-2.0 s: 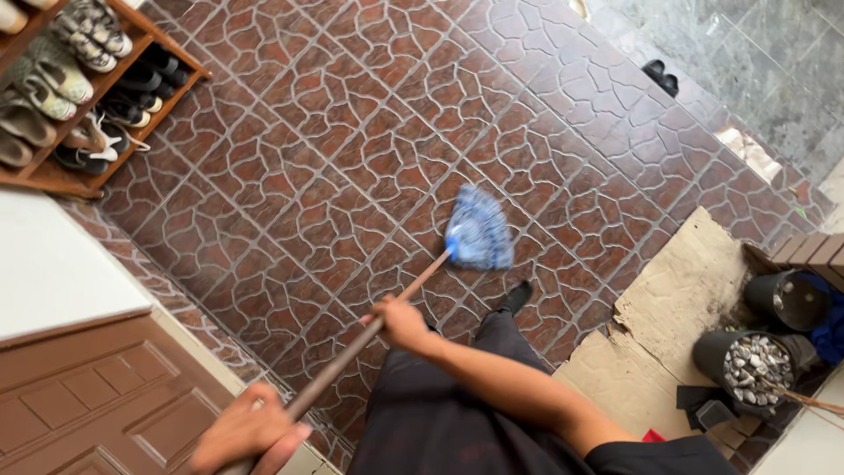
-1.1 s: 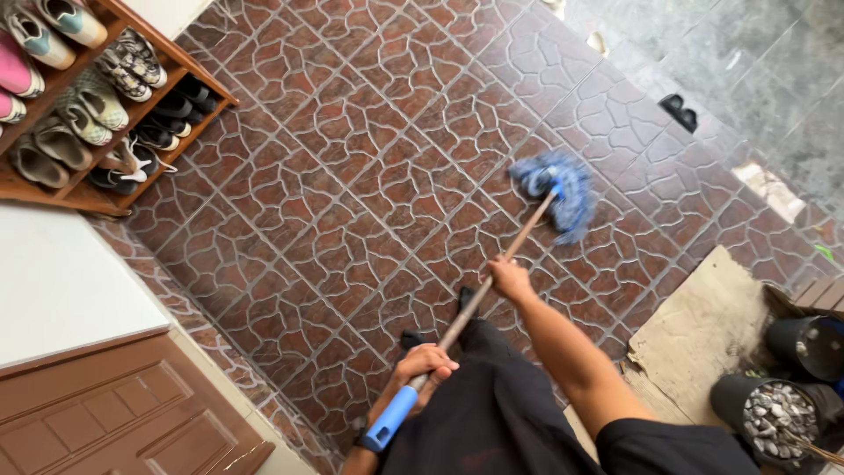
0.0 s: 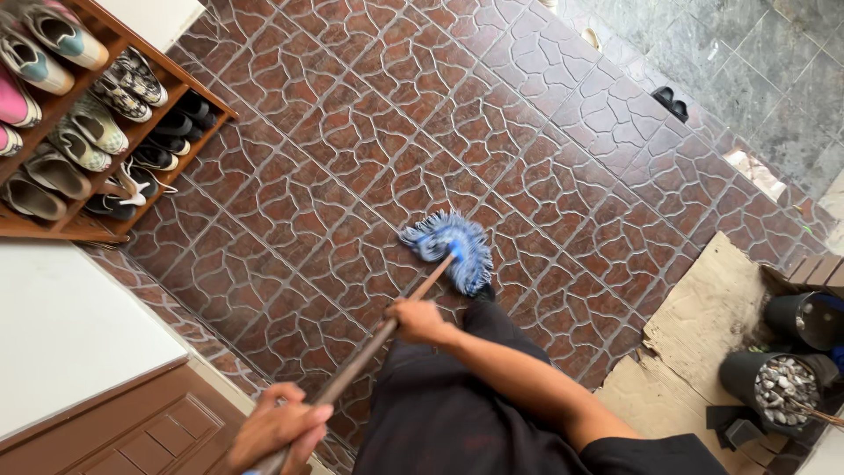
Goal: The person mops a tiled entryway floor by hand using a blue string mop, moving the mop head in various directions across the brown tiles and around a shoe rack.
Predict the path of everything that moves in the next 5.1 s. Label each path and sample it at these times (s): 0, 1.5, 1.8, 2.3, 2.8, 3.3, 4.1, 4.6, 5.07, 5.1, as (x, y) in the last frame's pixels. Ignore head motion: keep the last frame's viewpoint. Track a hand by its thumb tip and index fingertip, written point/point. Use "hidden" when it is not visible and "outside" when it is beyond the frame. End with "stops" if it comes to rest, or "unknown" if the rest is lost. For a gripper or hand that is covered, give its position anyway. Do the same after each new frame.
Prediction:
blue string mop with wooden handle: (418, 294) (358, 272) (389, 215) (467, 143) (365, 200) (300, 227) (445, 106) (347, 137) (265, 178) (267, 174)
left hand: (326, 426)/(325, 412) (236, 400)/(234, 378) (289, 316)/(286, 299) (418, 223)/(418, 216) (273, 305)/(279, 292) (198, 341)/(198, 331) (387, 181)/(390, 171) (257, 206)/(261, 187) (184, 272)/(173, 254) (187, 267)/(175, 251)
right hand: (388, 331)/(386, 322) (331, 317)/(334, 312) (377, 267)/(376, 255) (455, 189)/(459, 184) (345, 245)/(354, 241) (295, 279)/(293, 275) (434, 158)/(443, 154) (335, 193)/(341, 188) (267, 239)/(274, 234) (263, 237)/(276, 232)

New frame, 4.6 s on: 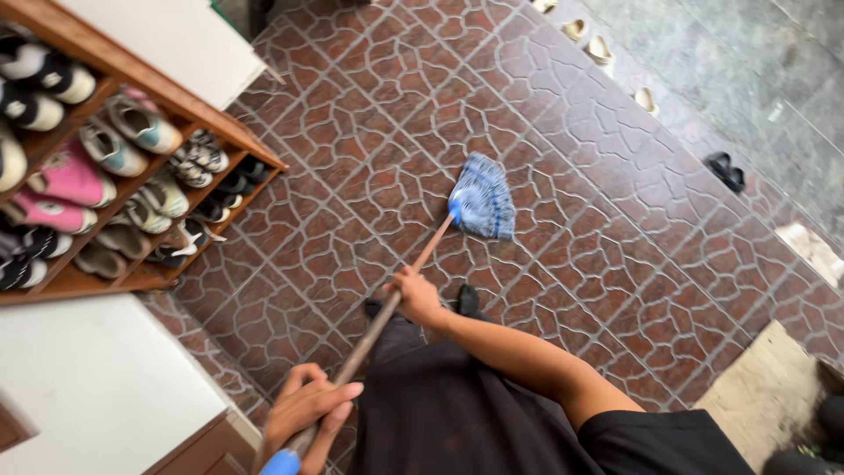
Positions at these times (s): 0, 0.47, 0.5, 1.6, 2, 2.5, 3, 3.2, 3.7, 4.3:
blue string mop with wooden handle: (418, 264) (329, 298) (331, 294) (335, 247) (290, 291) (407, 172) (454, 135) (389, 163) (246, 250) (355, 159)
left hand: (347, 403)/(355, 386) (258, 454)/(251, 442) (261, 448)/(253, 439) (203, 373)/(209, 358) (162, 458)/(166, 442) (320, 266)/(321, 256) (388, 219)/(393, 209) (291, 254)/(298, 242) (121, 391)/(125, 359) (253, 260)/(256, 246)
right hand: (387, 291)/(393, 286) (316, 342)/(323, 334) (313, 340)/(325, 332) (334, 286)/(330, 280) (278, 336)/(273, 334) (401, 226)/(396, 220) (442, 184)/(446, 180) (384, 211)/(383, 206) (243, 303)/(243, 298) (352, 221)/(349, 217)

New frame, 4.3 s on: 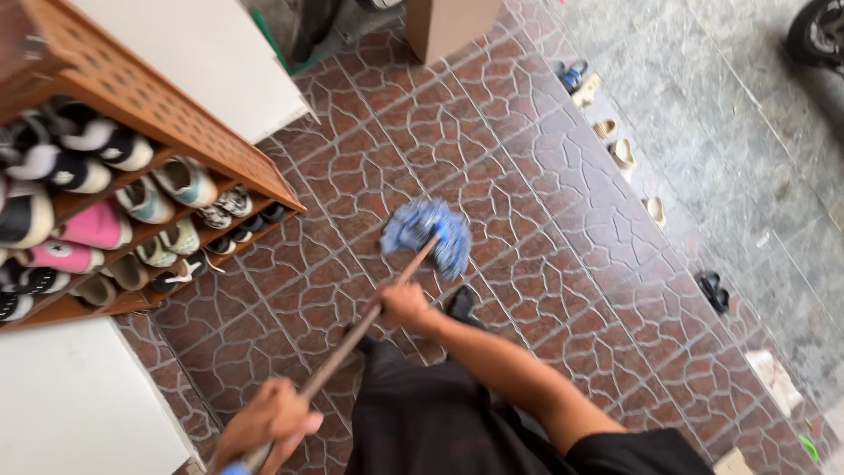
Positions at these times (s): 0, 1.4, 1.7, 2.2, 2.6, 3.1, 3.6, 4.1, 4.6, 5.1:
blue string mop with wooden handle: (405, 276) (267, 332) (330, 279) (460, 177) (399, 186) (234, 234) (326, 158) (434, 106) (294, 132) (215, 139)
left hand: (310, 426)/(320, 422) outside (201, 470)/(219, 441) (396, 259)/(395, 263) (305, 277)/(300, 280) (151, 358)/(141, 353) (235, 229)/(226, 220) (352, 174)/(357, 168) (168, 204)/(174, 189) (132, 213)/(130, 185)
right hand: (377, 313)/(375, 306) (262, 366)/(256, 363) (311, 323)/(311, 318) (436, 216)/(438, 213) (379, 226)/(384, 225) (233, 284)/(243, 279) (308, 219)/(318, 215) (412, 157)/(418, 153) (286, 191)/(298, 190) (218, 212)/(229, 209)

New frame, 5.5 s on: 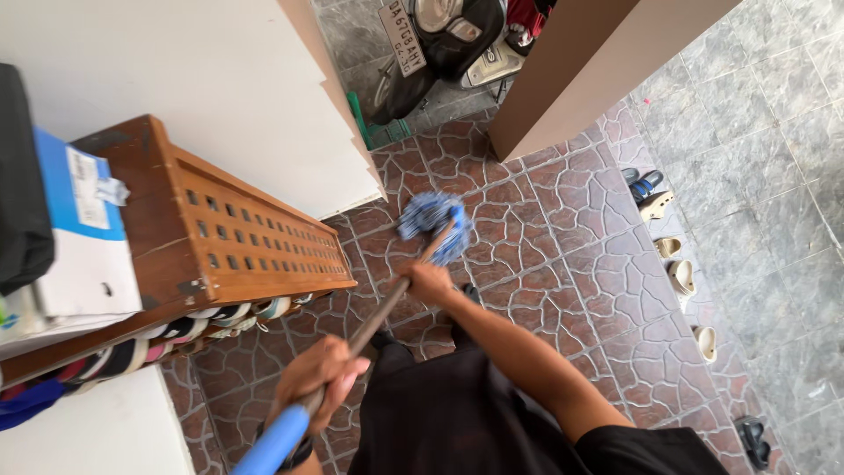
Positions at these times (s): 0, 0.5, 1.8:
blue string mop with wooden handle: (426, 256) (491, 221) (447, 262)
left hand: (355, 371)/(365, 365) (434, 334)/(442, 331) (352, 380)/(358, 374)
right hand: (397, 288)/(397, 280) (460, 245)/(466, 244) (411, 283)/(416, 279)

